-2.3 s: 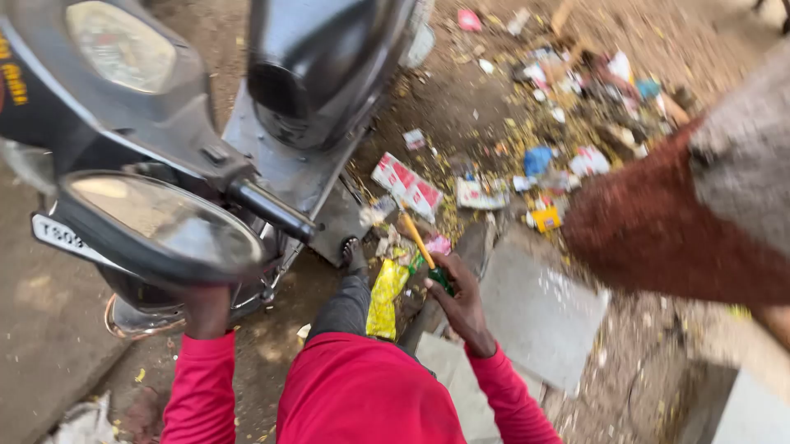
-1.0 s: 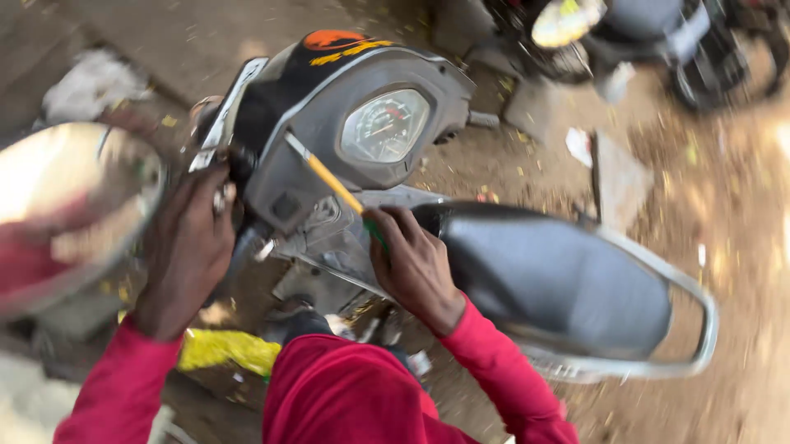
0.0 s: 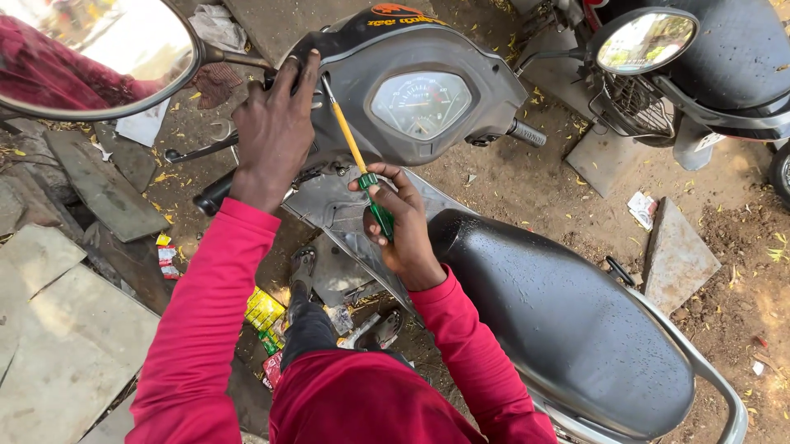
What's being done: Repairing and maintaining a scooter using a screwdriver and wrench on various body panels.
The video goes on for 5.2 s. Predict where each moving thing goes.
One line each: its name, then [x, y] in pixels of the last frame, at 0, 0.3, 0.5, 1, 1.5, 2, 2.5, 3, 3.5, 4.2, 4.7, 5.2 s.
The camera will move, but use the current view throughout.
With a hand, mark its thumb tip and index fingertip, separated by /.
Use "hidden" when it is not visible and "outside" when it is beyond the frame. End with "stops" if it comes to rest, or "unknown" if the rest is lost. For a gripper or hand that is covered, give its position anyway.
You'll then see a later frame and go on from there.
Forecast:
yellow and green screwdriver: [358, 158] [356, 157] [355, 154] [354, 153] [356, 157] [355, 152] [348, 156] [346, 161] [402, 200] [491, 186] [512, 132] [511, 128]
small steel wrench: [269, 116] [271, 120] [269, 121] [268, 122] [267, 121] [268, 118] [267, 119] [269, 124] hidden hidden [221, 146] [219, 155]
left hand: [292, 110]/[310, 53] [292, 111]/[311, 56] [291, 109]/[309, 55] [289, 107]/[307, 57] [292, 106]/[308, 55] [290, 105]/[309, 50] [291, 107]/[307, 49] [293, 110]/[307, 58] [232, 138]/[243, 111] [230, 156]/[236, 127] [218, 157]/[221, 132] [214, 159]/[228, 122]
right hand: [376, 186]/[371, 171] [366, 199]/[369, 175] [365, 200]/[368, 174] [369, 200]/[370, 172] [372, 195]/[369, 172] [367, 190]/[370, 162] [360, 177]/[338, 160] [361, 174]/[331, 163] [404, 235]/[400, 219] [490, 216]/[491, 205] [513, 164]/[523, 148] [513, 161]/[522, 143]

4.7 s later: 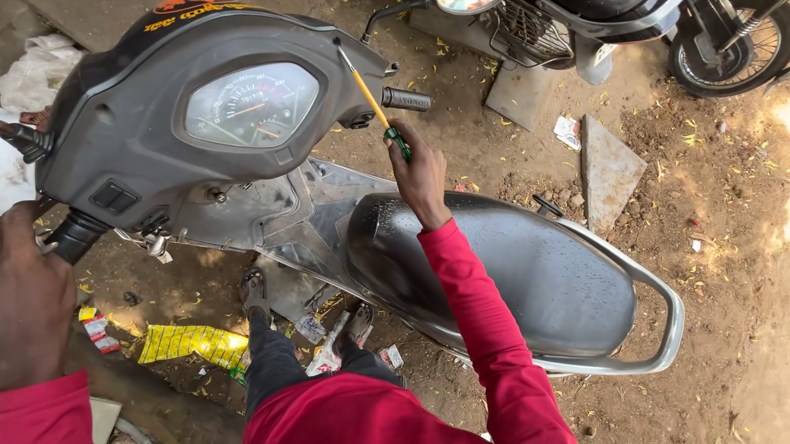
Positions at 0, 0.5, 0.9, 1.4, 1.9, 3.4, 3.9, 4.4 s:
yellow and green screwdriver: [375, 107] [371, 105] [371, 105] [367, 104] [364, 106] [362, 94] [370, 229] [374, 251]
small steel wrench: [39, 244] [39, 257] [40, 259] [35, 260] [73, 274] [273, 46] [284, 171] [132, 244]
grey scooter handlebar with speedometer: [249, 107] [247, 113] [246, 114] [243, 115] [243, 123] [237, 113] [203, 102] [203, 102]
left hand: [44, 257]/[29, 231] [36, 263]/[30, 217] [34, 267]/[17, 210] [40, 263]/[18, 208] [64, 235]/[55, 189] [309, 47]/[324, 37] [346, 148]/[350, 122] [144, 224]/[156, 219]
right hand: [389, 140]/[393, 119] [387, 137]/[389, 115] [385, 138]/[387, 118] [383, 142]/[385, 119] [386, 142]/[385, 117] [370, 128]/[373, 102] [377, 246]/[373, 229] [381, 264]/[372, 255]

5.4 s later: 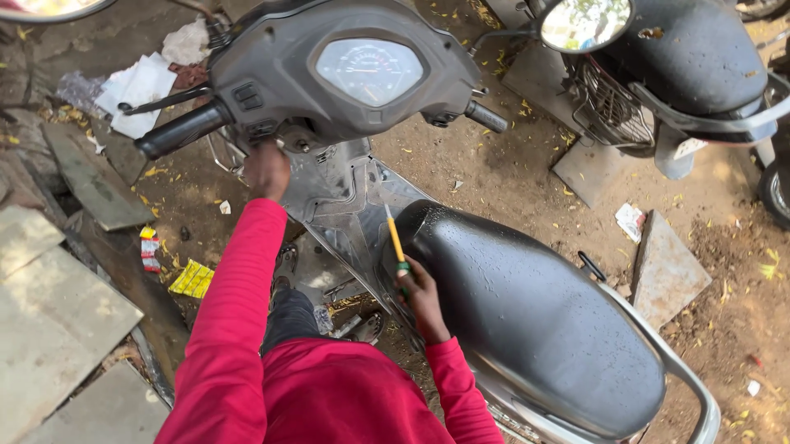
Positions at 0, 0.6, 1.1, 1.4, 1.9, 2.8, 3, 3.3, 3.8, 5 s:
yellow and green screwdriver: [400, 254] [329, 184] [316, 173] [317, 170] [318, 172] [316, 178] [315, 176] [314, 172] stops
left hand: [275, 147]/[270, 139] [282, 155]/[276, 145] [274, 172]/[270, 169] [273, 172]/[269, 168] [273, 174]/[271, 168] [278, 165]/[269, 155] stops
right hand: [401, 271]/[401, 257] [341, 208]/[340, 189] [329, 193]/[326, 172] [331, 193]/[327, 172] [330, 193]/[327, 170] [323, 194]/[322, 178] [324, 192]/[324, 175] [326, 190]/[324, 173] [331, 188]/[324, 168] [321, 183]/[322, 168]

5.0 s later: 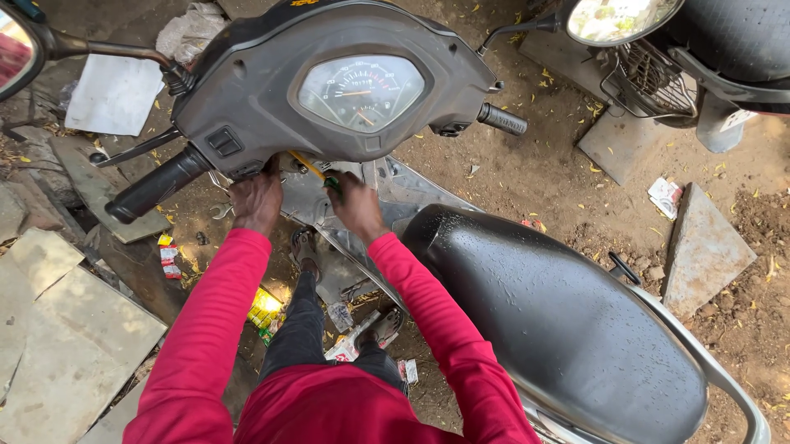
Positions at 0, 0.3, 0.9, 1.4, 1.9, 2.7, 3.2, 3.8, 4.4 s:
yellow and green screwdriver: [316, 171] [316, 174] [313, 172] [315, 174] [309, 174] [306, 175] [302, 173] [305, 163] [309, 214]
grey scooter handlebar with speedometer: [358, 94] [358, 94] [358, 94] [358, 94] [358, 94] [358, 94] [343, 87] [348, 84] [339, 70]
left hand: [274, 169]/[269, 151] [274, 170]/[269, 155] [268, 173]/[269, 154] [270, 166]/[261, 155] [271, 164]/[237, 140] [269, 162]/[249, 142] [267, 161]/[242, 134] [250, 168]/[219, 153] [235, 200]/[208, 167]
right hand: [327, 187]/[327, 169] [328, 191]/[323, 172] [326, 191]/[326, 175] [322, 186]/[323, 178] [323, 189]/[325, 174] [316, 189]/[313, 172] [313, 179]/[306, 177] [318, 178]/[314, 161] [329, 230]/[325, 213]

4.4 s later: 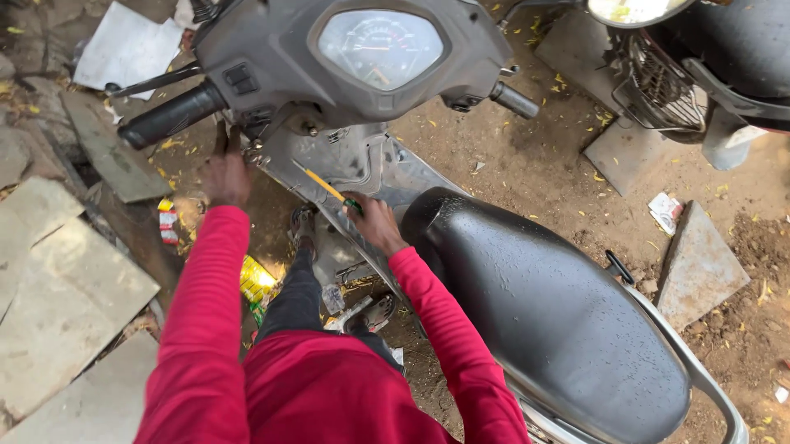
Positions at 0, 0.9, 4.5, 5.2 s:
yellow and green screwdriver: [331, 190] [406, 217] [342, 79] [330, 61]
grey scooter handlebar with speedometer: [378, 48] hidden hidden [185, 83]
right hand: [349, 208]/[346, 190] [405, 242]/[408, 229] [358, 110]/[358, 89] [347, 102]/[350, 76]

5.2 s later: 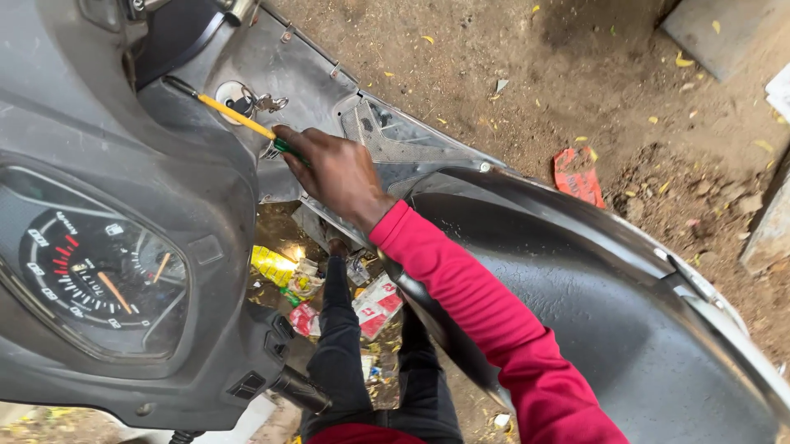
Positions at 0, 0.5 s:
grey scooter handlebar with speedometer: [89, 269] [108, 279]

